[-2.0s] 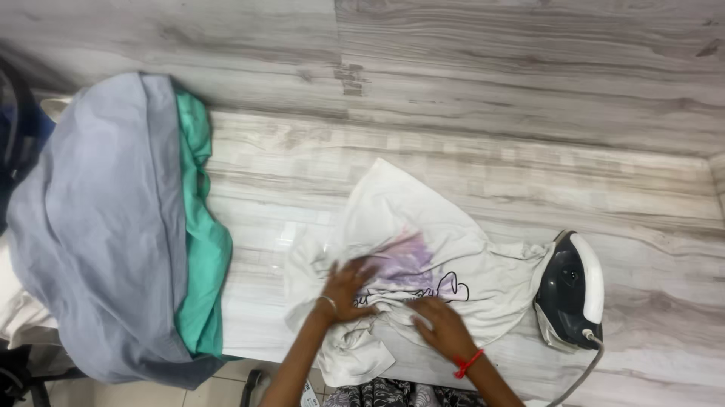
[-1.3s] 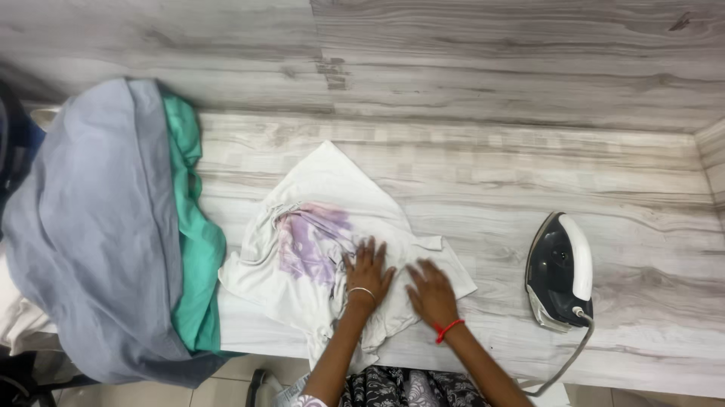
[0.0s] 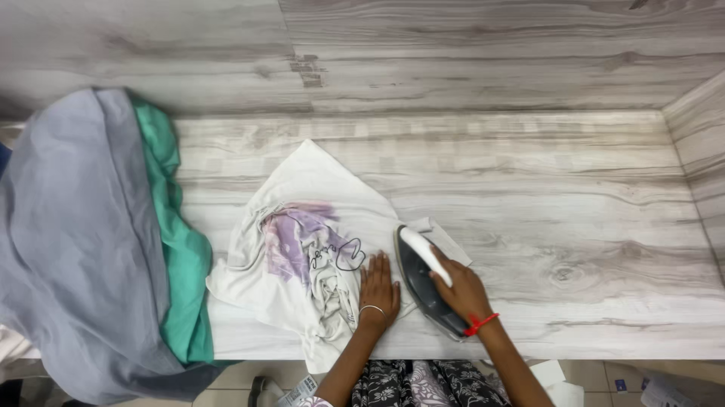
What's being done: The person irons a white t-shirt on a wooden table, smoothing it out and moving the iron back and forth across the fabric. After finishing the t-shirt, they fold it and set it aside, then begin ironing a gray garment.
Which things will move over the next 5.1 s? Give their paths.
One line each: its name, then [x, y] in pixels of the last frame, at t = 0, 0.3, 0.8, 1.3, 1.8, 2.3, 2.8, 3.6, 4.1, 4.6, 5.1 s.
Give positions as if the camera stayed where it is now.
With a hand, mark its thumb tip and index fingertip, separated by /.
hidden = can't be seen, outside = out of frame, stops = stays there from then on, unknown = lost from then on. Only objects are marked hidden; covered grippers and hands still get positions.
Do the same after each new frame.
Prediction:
white t-shirt with purple print: [323, 251] [323, 251] [323, 251] [323, 251] [341, 264] [368, 265] [363, 245] [331, 260] [328, 277] [338, 254] [357, 311]
black and white iron: [432, 280] [418, 264] [432, 244] [489, 266] [540, 270] [534, 272] stops
left hand: [397, 283]/[384, 255] [399, 284]/[386, 256] [399, 286]/[386, 256] [400, 287]/[386, 257] [440, 310]/[435, 265] [380, 313]/[389, 305] [312, 251]/[302, 229] [234, 308]/[238, 301] [263, 309]/[260, 290] [313, 267]/[304, 237] [250, 291]/[251, 261]
right hand: [431, 273]/[434, 245] [415, 256]/[418, 229] [429, 232]/[440, 207] [490, 256]/[496, 230] [503, 240]/[507, 215] [408, 225]/[397, 207] [401, 332]/[395, 299] [386, 358]/[386, 321] [421, 339]/[417, 323] [394, 287]/[388, 265] [487, 289]/[485, 280]

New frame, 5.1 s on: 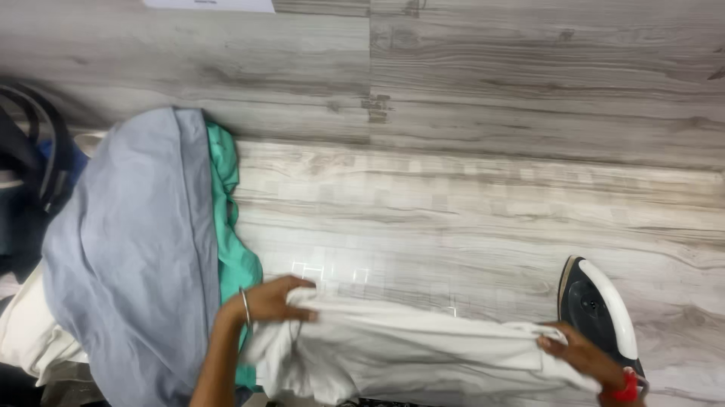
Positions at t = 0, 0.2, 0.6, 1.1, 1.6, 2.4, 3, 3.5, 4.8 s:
white t-shirt with purple print: [408, 348] [418, 263] [398, 241] [409, 256] [415, 255] [410, 279] [425, 286] [408, 289] [399, 255]
left hand: [312, 317]/[309, 288] [327, 188]/[317, 170] [357, 256]/[340, 230] [361, 358]/[341, 319] [329, 316]/[331, 314] [340, 377]/[332, 362] [339, 349]/[311, 324] [302, 299]/[281, 277] [356, 208]/[341, 185]
right hand: [539, 338]/[532, 329] [528, 230]/[537, 220] [460, 272]/[465, 246] [514, 341]/[512, 313] [479, 331]/[474, 320] [537, 353]/[516, 336] [489, 349]/[492, 320] [452, 326]/[458, 298] [453, 229]/[463, 210]

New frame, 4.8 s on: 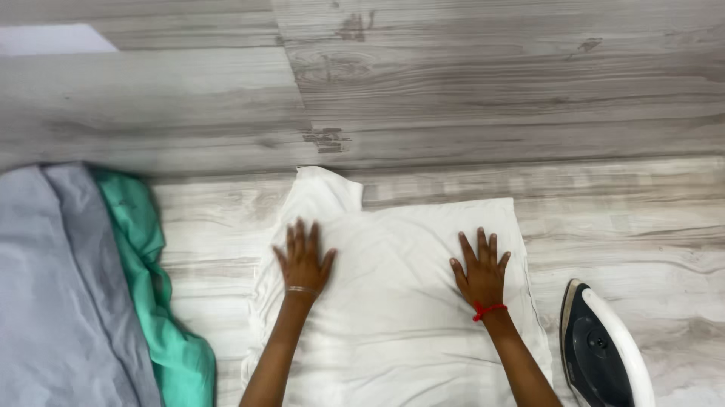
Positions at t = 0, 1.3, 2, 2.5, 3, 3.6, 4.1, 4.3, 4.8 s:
black and white iron: [603, 353] [603, 353] [603, 342] [589, 382] [500, 391] [500, 400] [492, 391] [480, 386] [463, 371]
left hand: [335, 249]/[313, 221] [323, 365]/[295, 339] outside outside outside outside/[377, 377] outside/[371, 377] outside/[370, 381] [392, 379]/[367, 347]
right hand: [453, 259]/[463, 234] [488, 377]/[499, 345] [609, 351]/[639, 319] [586, 368]/[603, 338] [506, 390]/[510, 356] outside/[490, 377] [491, 397]/[485, 361] [478, 398]/[464, 362] [460, 375]/[453, 341]

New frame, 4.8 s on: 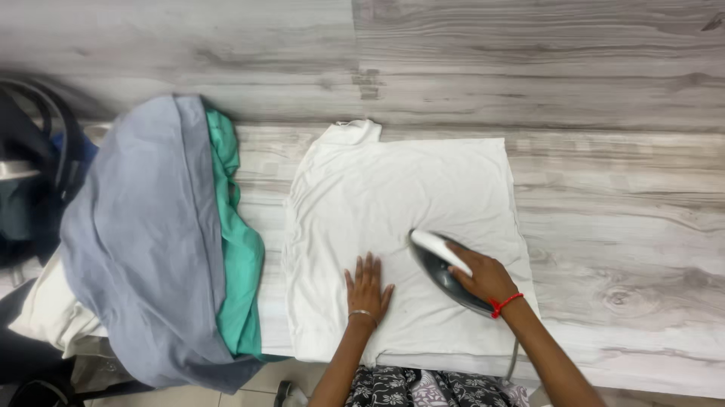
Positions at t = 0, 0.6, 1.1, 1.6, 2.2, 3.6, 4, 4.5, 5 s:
black and white iron: [453, 270] [472, 244] [477, 207] [457, 205] [432, 192] [362, 219] [359, 203] [336, 189] [316, 172]
left hand: [393, 284]/[376, 257] [389, 273]/[365, 245] [390, 274]/[362, 247] [363, 254]/[338, 231] [342, 248]/[313, 226] [319, 243]/[299, 222] [299, 207]/[288, 186] [290, 211]/[289, 188] [288, 208]/[281, 183]
right hand: [450, 268]/[447, 241] [470, 236]/[478, 213] [478, 195]/[485, 174] [460, 204]/[450, 187] [430, 192]/[415, 175] [362, 226]/[349, 208] [357, 195]/[361, 174] [329, 180]/[337, 160] [308, 162]/[317, 143]

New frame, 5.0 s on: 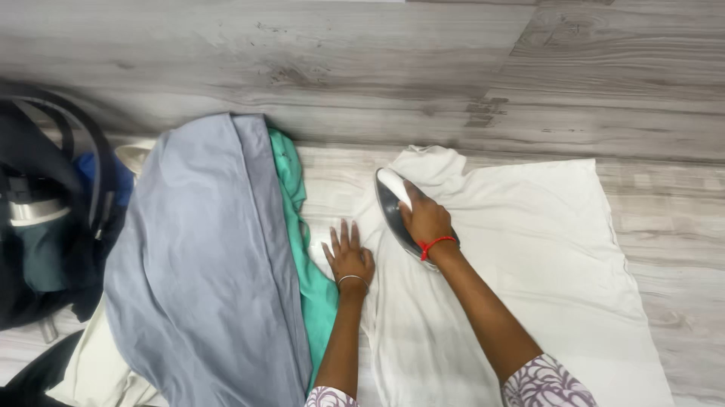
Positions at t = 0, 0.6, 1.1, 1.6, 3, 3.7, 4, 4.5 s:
white t-shirt with purple print: [501, 288] [501, 288] [501, 288] [501, 288] [514, 290] [518, 290] [526, 289] [526, 289]
black and white iron: [410, 216] [495, 282] [500, 305] [473, 330] [583, 371] [572, 355] [567, 347] [462, 370]
left hand: [364, 251]/[352, 222] [359, 246]/[349, 221] [413, 369]/[395, 340] [399, 378]/[379, 339] [434, 348]/[413, 318] [418, 377]/[397, 352] [419, 383]/[388, 360] [401, 378]/[383, 356]
right hand: [401, 205]/[408, 181] [494, 273]/[494, 244] [501, 305]/[480, 280] [459, 325]/[444, 291] [575, 367]/[554, 334] [569, 353]/[552, 318] [559, 338]/[548, 301] [448, 361]/[438, 324]

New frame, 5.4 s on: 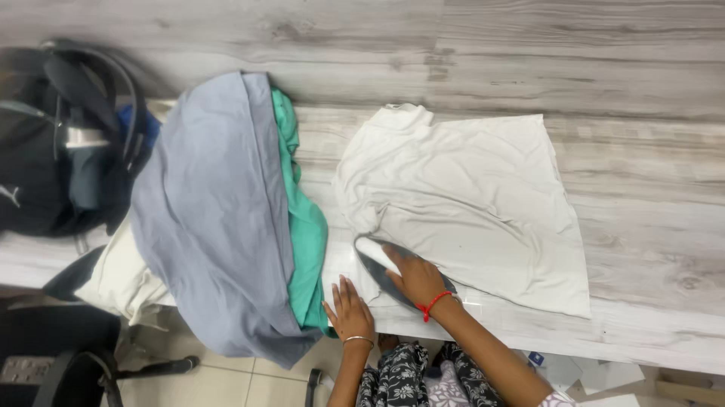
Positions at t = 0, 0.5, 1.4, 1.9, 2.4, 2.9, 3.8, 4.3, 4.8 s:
white t-shirt with purple print: [459, 209] [459, 209] [463, 213] [437, 223] [459, 264] [407, 240] [415, 247] stops
black and white iron: [399, 272] [521, 278] [659, 273] [659, 273] [659, 273] [653, 267] [561, 250] [528, 229] [558, 234]
left hand: [359, 300]/[347, 281] [389, 285]/[361, 267] [471, 294]/[445, 268] [454, 258]/[438, 226] [430, 280]/[415, 243] [495, 258]/[480, 223] [499, 259]/[494, 230] stops
right hand: [389, 273]/[387, 245] [523, 273]/[531, 251] [549, 233]/[557, 209] [446, 350]/[433, 326] [489, 309]/[491, 285] [658, 262]/[677, 247] [569, 237]/[574, 215] [533, 212]/[543, 194] [565, 217]/[578, 199]

